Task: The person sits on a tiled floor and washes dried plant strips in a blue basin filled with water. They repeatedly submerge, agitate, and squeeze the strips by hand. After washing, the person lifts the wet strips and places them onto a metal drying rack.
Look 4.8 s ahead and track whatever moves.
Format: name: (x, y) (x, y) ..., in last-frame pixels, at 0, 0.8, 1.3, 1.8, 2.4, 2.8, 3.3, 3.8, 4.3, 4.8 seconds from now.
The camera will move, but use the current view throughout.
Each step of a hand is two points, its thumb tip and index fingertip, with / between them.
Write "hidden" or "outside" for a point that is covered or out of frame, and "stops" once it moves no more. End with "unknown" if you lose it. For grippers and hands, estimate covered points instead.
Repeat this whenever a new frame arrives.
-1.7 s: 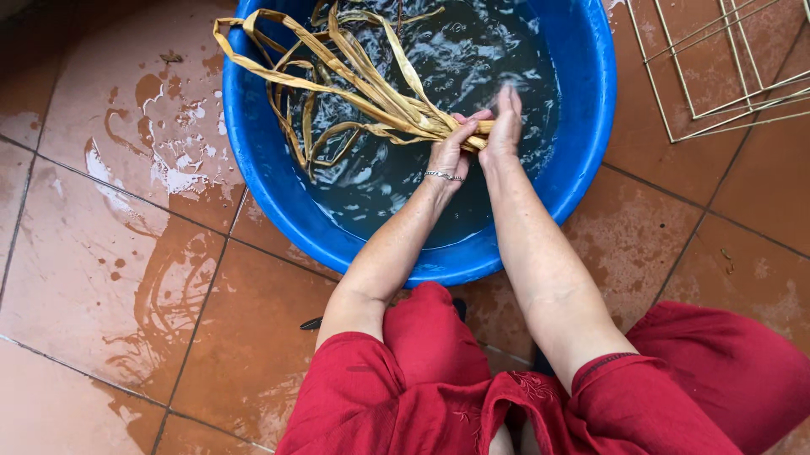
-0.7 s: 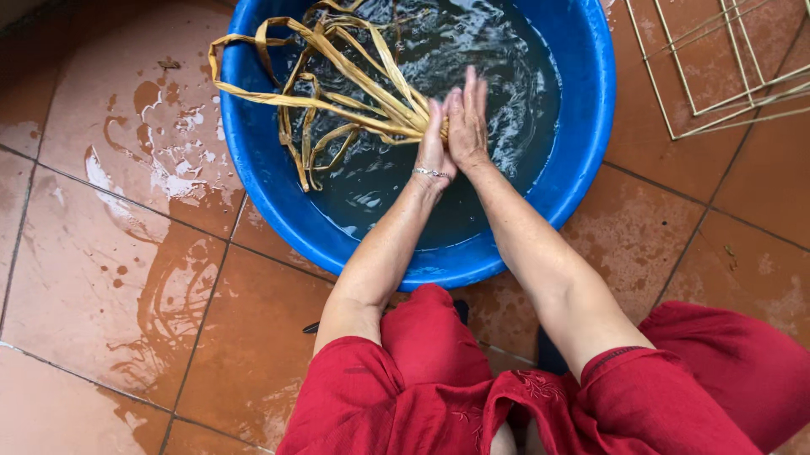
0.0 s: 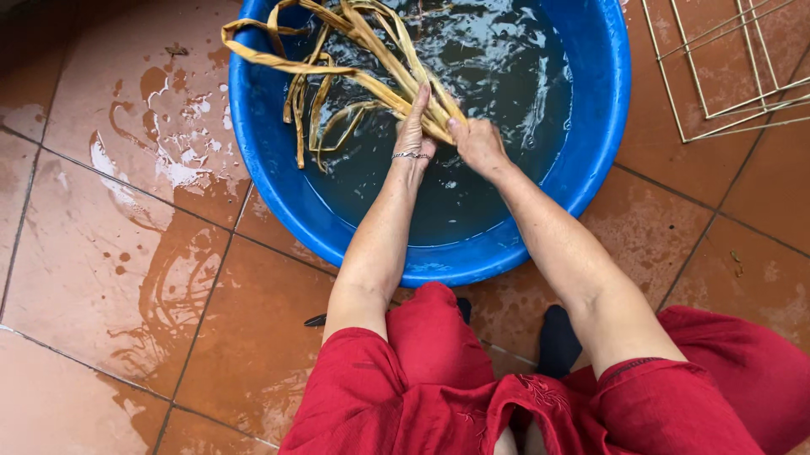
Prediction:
bundle of dried plant strips: (367, 73) (378, 91) (393, 114) (408, 130) (450, 75) (432, 98) (460, 159) (533, 97) (550, 36) (415, 124)
left hand: (428, 90)/(440, 91) (416, 94)/(415, 97) (357, 80)/(362, 88) (347, 84)/(361, 107) (326, 71)/(339, 83) (389, 60)/(417, 60) (333, 80)/(336, 82) (320, 79)/(317, 72) (397, 98)/(440, 107) (390, 89)/(390, 92)
right hand: (447, 120)/(451, 135) (450, 171)/(468, 178) (514, 153)/(537, 149) (426, 161)/(415, 112) (465, 81)/(474, 65) (448, 126)/(457, 113) (506, 176)/(490, 170) (598, 108)/(599, 79) (591, 28)/outside (425, 145)/(437, 114)

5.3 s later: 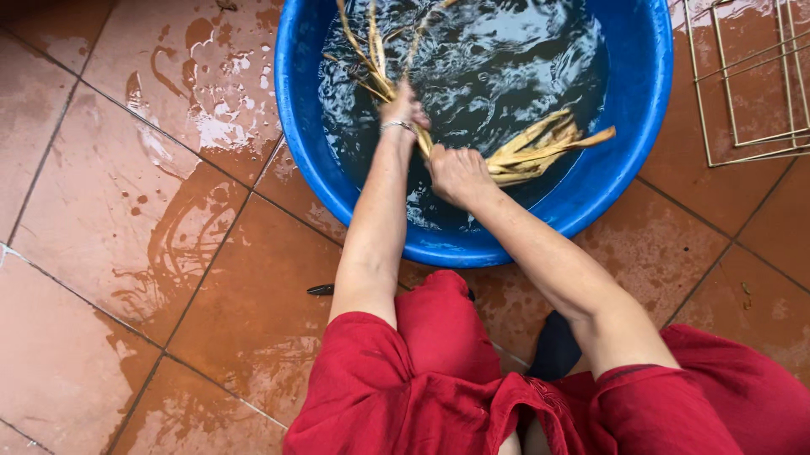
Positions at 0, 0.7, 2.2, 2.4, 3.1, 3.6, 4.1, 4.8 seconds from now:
bundle of dried plant strips: (425, 139) (446, 196) (415, 118) (408, 112) (397, 86) (400, 82) (452, 83) (459, 81)
left hand: (403, 81)/(409, 101) (364, 81)/(368, 86) (367, 87)/(383, 91) (359, 74)/(373, 81) (426, 91)/(424, 96) (414, 77)/(415, 98) (469, 130)/(468, 126) (478, 148)/(479, 144)
right hand: (428, 163)/(441, 161) (454, 223)/(477, 225) (493, 151)/(484, 133) (501, 146)/(501, 134) (432, 169)/(454, 162) (429, 169)/(425, 148) (470, 126)/(465, 134) (480, 118)/(470, 124)

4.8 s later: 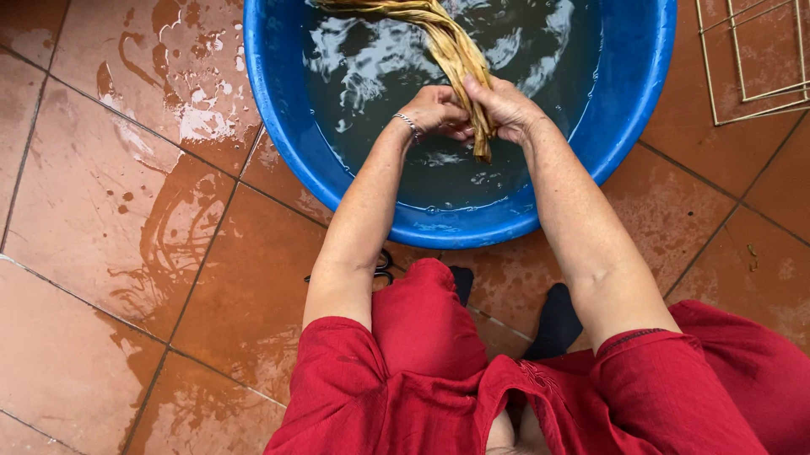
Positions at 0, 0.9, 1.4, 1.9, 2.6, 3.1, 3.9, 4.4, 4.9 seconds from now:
bundle of dried plant strips: (445, 38) (437, 18) (444, 38) (413, 55) (497, 117) (424, 45) (492, 81) (424, 84) (421, 78)
black scissors: (378, 268) (378, 268) (378, 268) (378, 268) (378, 268) (378, 268) (376, 278) (338, 288) (229, 299)
left hand: (470, 112)/(471, 107) (487, 88)/(481, 78) (514, 162)/(520, 143) (448, 64)/(446, 70) (359, 30)/(367, 39) (427, 46)/(419, 54) (392, 300)/(391, 260) (376, 289)/(377, 272) (207, 254)/(198, 258)
right hand: (470, 79)/(461, 87) (511, 76)/(478, 76) (488, 101)/(492, 83) (453, 129)/(459, 118) (600, 208)/(615, 182) unknown

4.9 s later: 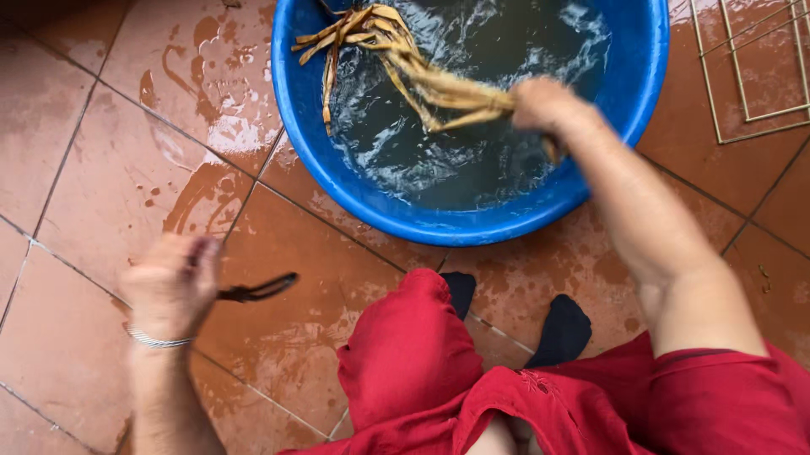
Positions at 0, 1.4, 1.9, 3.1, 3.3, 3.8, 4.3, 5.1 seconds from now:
bundle of dried plant strips: (430, 82) (451, 39) (439, 27) (491, 23) (478, 19) (474, 24) (479, 30) (482, 25)
black scissors: (240, 291) (448, 114) (471, 129) (431, 130) (429, 123) (433, 132) (433, 132) (453, 149)
left hand: (213, 239)/(204, 242) (483, 181)/(491, 171) (463, 150)/(444, 147) (452, 85)/(448, 103) (450, 85)/(446, 102) (441, 75)/(438, 93) (440, 77)/(440, 89) (496, 99)/(490, 106)
right hand: (523, 116)/(514, 110) (471, 132)/(481, 115) (480, 128)/(487, 117) (490, 92)/(494, 78) (484, 102)/(487, 89) (477, 101)/(480, 91) (481, 98)/(479, 94) (490, 126)/(489, 122)

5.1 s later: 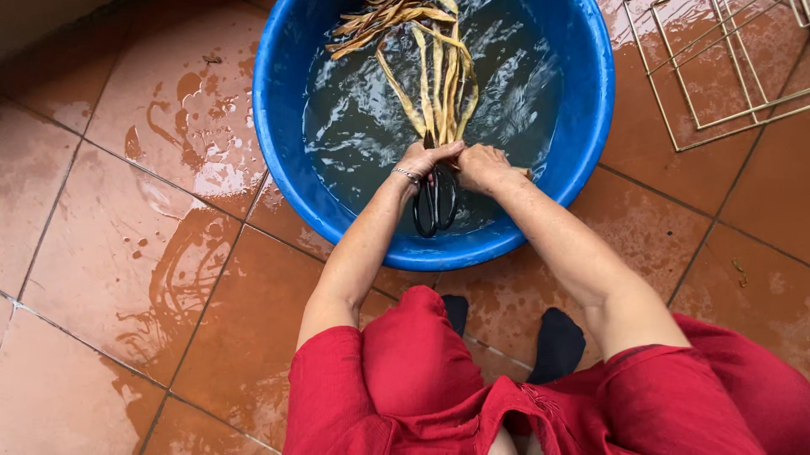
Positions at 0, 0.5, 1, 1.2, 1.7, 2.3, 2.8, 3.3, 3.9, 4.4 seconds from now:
bundle of dried plant strips: (437, 82) (463, 113) (513, 164) (502, 110) (386, 84) (375, 100) (429, 111) (492, 39) (485, 108) outside
black scissors: (434, 187) (469, 181) (382, 120) (349, 102) (359, 176) (392, 193) (394, 161) (365, 215) (433, 180) outside
left hand: (459, 146)/(455, 152) (488, 139)/(485, 135) (366, 81)/(367, 87) (320, 52)/(316, 60) (372, 130)/(357, 140) (401, 121)/(419, 153) (405, 74)/(415, 74) (424, 173)/(436, 158) (413, 70)/(470, 86) unknown
right hand: (458, 170)/(457, 165) (517, 202)/(519, 202) (658, 243)/(638, 216) (639, 183)/(643, 107) (453, 160)/(447, 129) (481, 146)/(476, 122) (531, 175)/(495, 138) (536, 73)/(527, 54) (536, 184)/(527, 121) outside

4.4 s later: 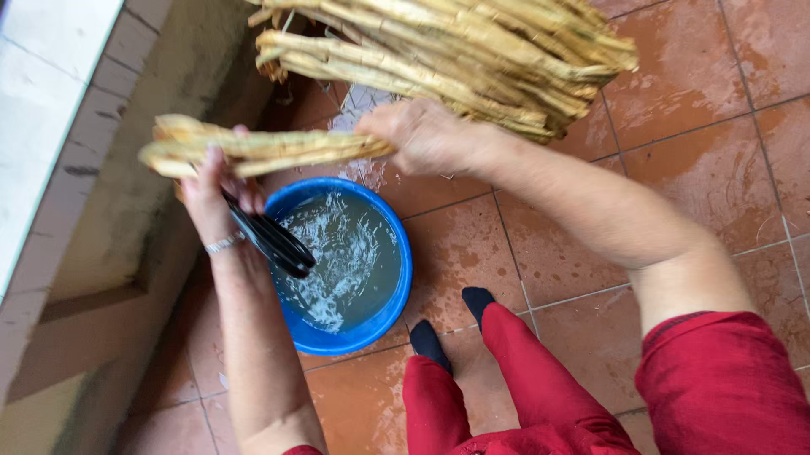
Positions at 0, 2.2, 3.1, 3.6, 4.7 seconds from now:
bundle of dried plant strips: (272, 149) outside outside outside outside
black scissors: (263, 234) (453, 206) (437, 171) (434, 189) (432, 188)
left hand: (211, 148)/(233, 140) (438, 134)/(441, 140) (418, 116)/(423, 139) (413, 136)/(418, 154) (410, 136)/(418, 151)
right hand: (399, 140)/(374, 146) outside outside outside outside

